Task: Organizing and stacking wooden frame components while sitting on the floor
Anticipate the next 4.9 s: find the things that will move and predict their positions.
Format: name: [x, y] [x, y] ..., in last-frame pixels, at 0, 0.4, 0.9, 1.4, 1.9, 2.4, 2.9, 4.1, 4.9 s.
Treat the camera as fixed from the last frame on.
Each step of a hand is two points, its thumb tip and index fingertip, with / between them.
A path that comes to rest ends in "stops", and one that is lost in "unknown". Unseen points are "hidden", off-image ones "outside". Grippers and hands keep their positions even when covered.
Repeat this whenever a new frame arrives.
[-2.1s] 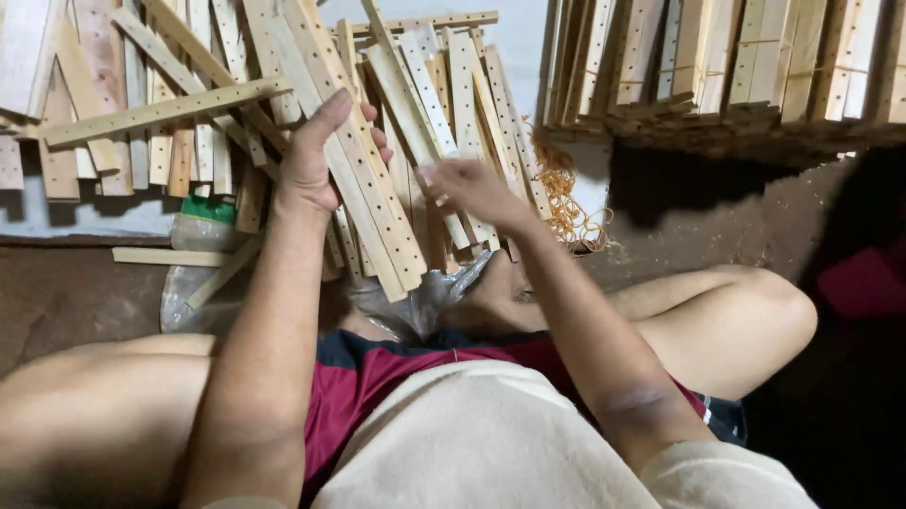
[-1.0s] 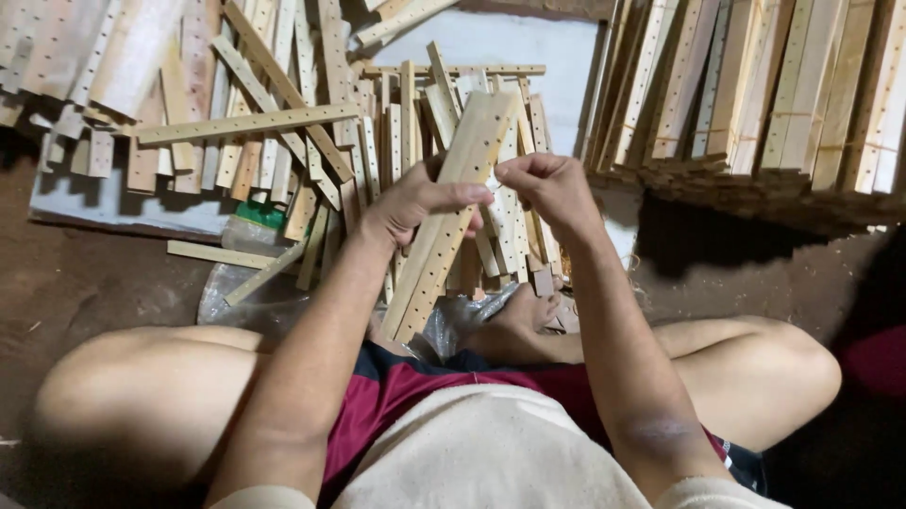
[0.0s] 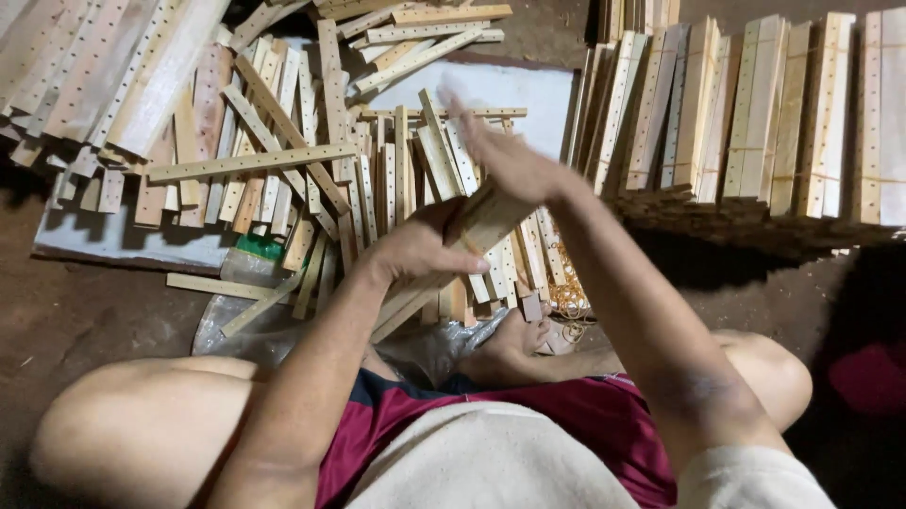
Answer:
rubber-banded bundle of wooden slats: [446, 254] [451, 222] [366, 164] [394, 197] [449, 267] [425, 226] [427, 238] [447, 235] [483, 176]
orange rubber band: [474, 240] [466, 191] [307, 130] [354, 153] [386, 231] [416, 305] [414, 315] [437, 302] hidden
orange rubber band: hidden hidden hidden hidden hidden hidden [558, 211] [460, 174] hidden
left hand: [479, 271]/[492, 212] [471, 222]/[465, 209] [334, 126]/[353, 125] [329, 122]/[317, 127] [471, 296]/[456, 262] [460, 197]/[440, 187] [451, 200]/[442, 207] [467, 193]/[450, 196] [514, 123]/[480, 128]
right hand: [477, 127]/[441, 88] [575, 85]/[526, 40] [517, 183]/[473, 174] [446, 275]/[437, 248] [477, 238]/[480, 229] [552, 222]/[561, 214] [555, 213]/[557, 211] [497, 191]/[500, 164] [490, 275]/[512, 214]

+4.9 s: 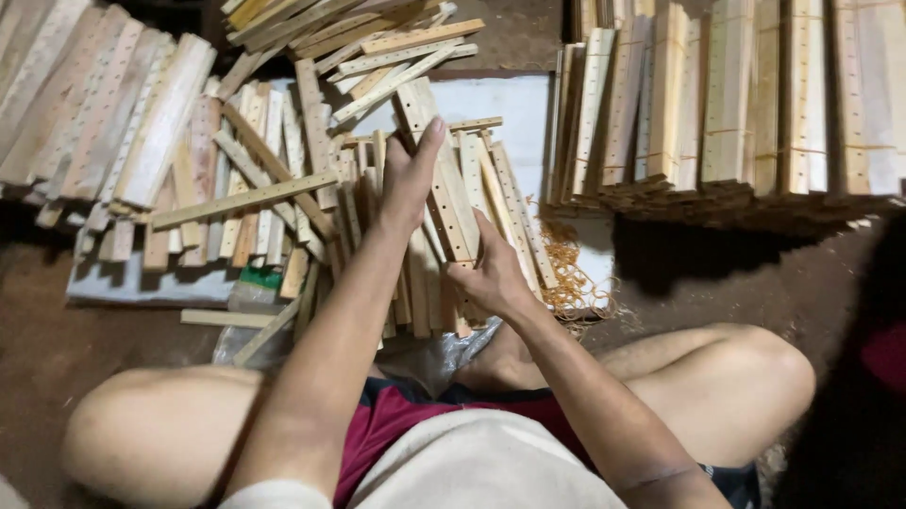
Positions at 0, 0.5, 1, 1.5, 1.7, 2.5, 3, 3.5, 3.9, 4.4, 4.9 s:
rubber-banded bundle of wooden slats: [439, 177] [672, 69] [679, 52] [646, 96] stops
stack of perforated wooden slats: hidden hidden hidden hidden hidden hidden hidden [158, 122] [259, 151] [272, 218] [241, 232]
pale brown perforated slat: [314, 134] [314, 134] [314, 134] [314, 134] [314, 134] [299, 139] [287, 167] [289, 157] [259, 150] hidden hidden
left hand: [448, 121]/[427, 132] [659, 132]/[649, 126] [653, 105]/[650, 111] [319, 177]/[349, 188] [270, 217]/[275, 215] [251, 243]/[257, 242] [152, 186]/[108, 162] [184, 175]/[186, 179] [296, 244]/[292, 235] [279, 216]/[280, 217] [250, 214]/[271, 226]
right hand: [453, 268]/[468, 208] [634, 135]/[662, 126] [683, 113]/[698, 110] [343, 212]/[334, 195] [318, 206]/[320, 183] [339, 192]/[350, 196] [323, 216]/[330, 237] [325, 215]/[327, 222] [287, 231]/[293, 240] [305, 281]/[312, 275] [284, 295]/[291, 289]

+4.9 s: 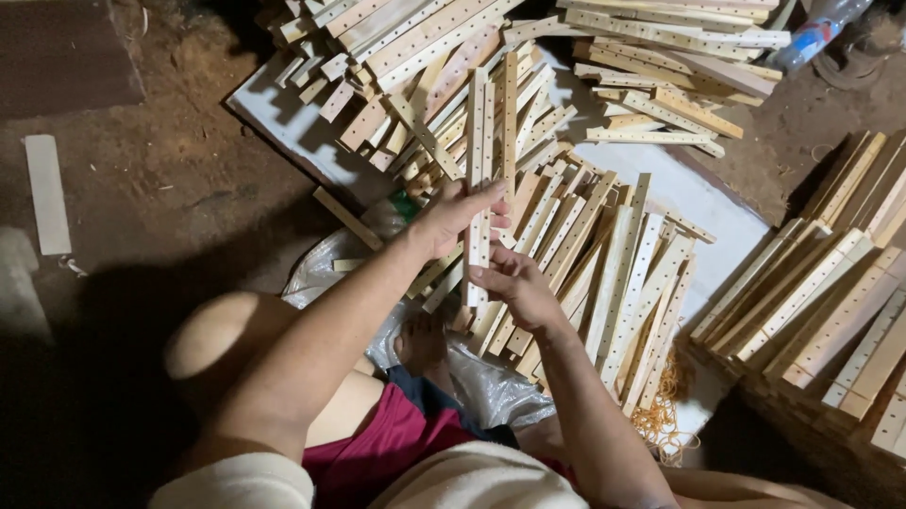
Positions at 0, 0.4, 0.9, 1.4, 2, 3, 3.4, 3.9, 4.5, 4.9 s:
stack of perforated wooden slats: [478, 187] [354, 125] [325, 131] [380, 150] [405, 164] [365, 138] [374, 142] [371, 141] [383, 144] [390, 145]
long yellowish perforated slat: [436, 150] [438, 155] [455, 171] [459, 134] [418, 160] hidden hidden hidden hidden hidden
plain whitish wooden slat: hidden hidden hidden hidden hidden hidden hidden [521, 266] [513, 256] [552, 254]
left hand: [509, 185]/[495, 196] [356, 92]/[356, 99] [281, 96]/[322, 98] [381, 116]/[398, 143] [433, 150]/[431, 163] [378, 114]/[389, 116] [389, 117]/[396, 124] [387, 113]/[395, 122] [397, 113]/[406, 121] [411, 120]/[416, 131]
right hand: [470, 268]/[469, 261] [465, 223]/[459, 226] [474, 217]/[472, 242] [467, 202]/[460, 207] [420, 234]/[427, 266] [501, 229]/[516, 242] [476, 257]/[485, 271] [537, 261]/[535, 265] [519, 263]/[521, 261] [565, 231]/[531, 239]

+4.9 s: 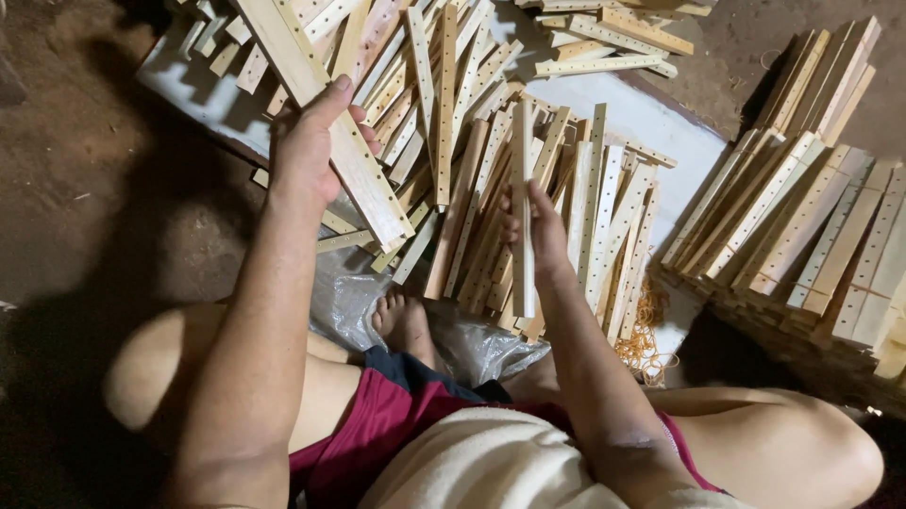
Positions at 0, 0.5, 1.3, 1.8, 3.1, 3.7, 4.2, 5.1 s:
stack of perforated wooden slats: [326, 116] [330, 114] [370, 116] [418, 103] [428, 110] [435, 102] [440, 110] [438, 98]
plain whitish wooden slat: [524, 208] [497, 228] stops
light perforated wooden slat: hidden hidden hidden hidden [553, 159] [616, 69] [612, 75] [612, 75]
left hand: [342, 83]/[352, 95] [349, 85]/[356, 96] [406, 105]/[400, 114] [454, 99]/[442, 109] [458, 105]/[446, 115] [468, 90]/[454, 108] [468, 100]/[455, 117] [472, 91]/[458, 106]
right hand: [535, 178]/[501, 192] [506, 204]/[522, 208] [450, 180]/[445, 182] [558, 107]/[545, 127] [510, 228]/[508, 241] [558, 78]/[564, 84] [545, 97]/[543, 115] [478, 319]/[482, 336]

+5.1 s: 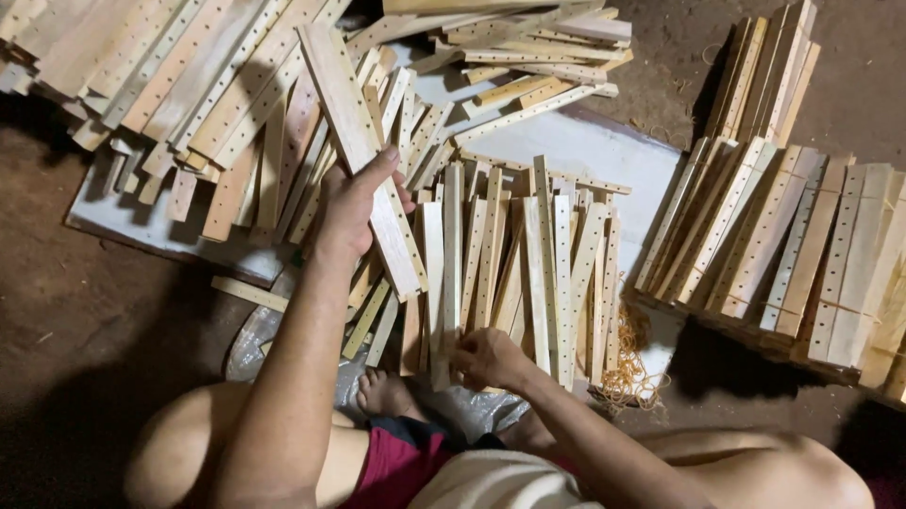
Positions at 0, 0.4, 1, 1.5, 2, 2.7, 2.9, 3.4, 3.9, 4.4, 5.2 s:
stack of perforated wooden slats: [362, 163] [368, 162] [384, 203] [396, 248] [411, 259] [406, 256] [409, 256] [413, 259] [430, 261] [411, 258] [409, 255]
pale narrow perforated slat: [453, 254] [456, 274] [456, 274] [456, 274] [456, 274] hidden hidden hidden hidden hidden hidden
olive perforated wooden slat: hidden hidden hidden hidden [512, 220] [526, 246] [529, 247] [529, 247] [529, 247] [525, 237] [464, 259]
thin cream wooden slat: hidden hidden hidden hidden hidden [492, 267] [492, 260] [515, 271] [472, 243] [459, 284] hidden
left hand: [394, 152]/[386, 163] [395, 153]/[389, 162] [402, 174]/[403, 179] [419, 224]/[419, 225] [435, 248]/[426, 257] [432, 244]/[422, 250] [434, 243]/[423, 249] [438, 244]/[425, 251] [459, 257]/[445, 256] [436, 249]/[423, 253] [435, 244]/[418, 248]
right hand: [452, 362]/[460, 378] [552, 267]/[566, 259] [521, 294]/[523, 298] [532, 300]/[540, 295] [507, 295]/[521, 289] [500, 323]/[499, 326] [468, 334]/[491, 333] [533, 302]/[497, 309] [487, 314]/[477, 323] [517, 302]/[529, 300] [460, 338]/[459, 328]

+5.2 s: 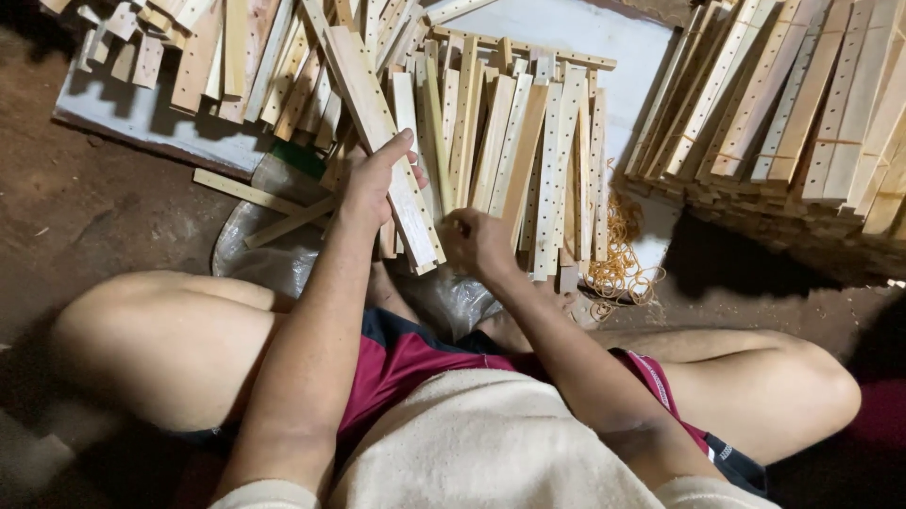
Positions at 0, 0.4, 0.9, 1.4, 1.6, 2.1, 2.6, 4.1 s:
golden perforated wooden slat: [524, 170] [523, 164] [509, 162] [444, 183] [444, 183] [444, 183] hidden hidden
beige wooden slat: [491, 156] [491, 156] [491, 156] [491, 156] [491, 156] [473, 175] [473, 138] hidden
tan wooden slat: hidden hidden hidden hidden hidden [526, 149] [526, 149] [503, 156]
left hand: [410, 134]/[396, 145] [412, 134]/[400, 145] [410, 135]/[397, 147] [414, 138]/[400, 148] [417, 138]/[404, 149] [411, 138]/[400, 149] [412, 136]/[399, 148] [420, 135]/[413, 153]
right hand: [440, 234]/[441, 226] [493, 194]/[515, 197] [487, 194]/[508, 182] [485, 195]/[498, 199] [477, 195]/[494, 189] [473, 199]/[482, 204] [447, 198]/[474, 161] [505, 157]/[501, 155]

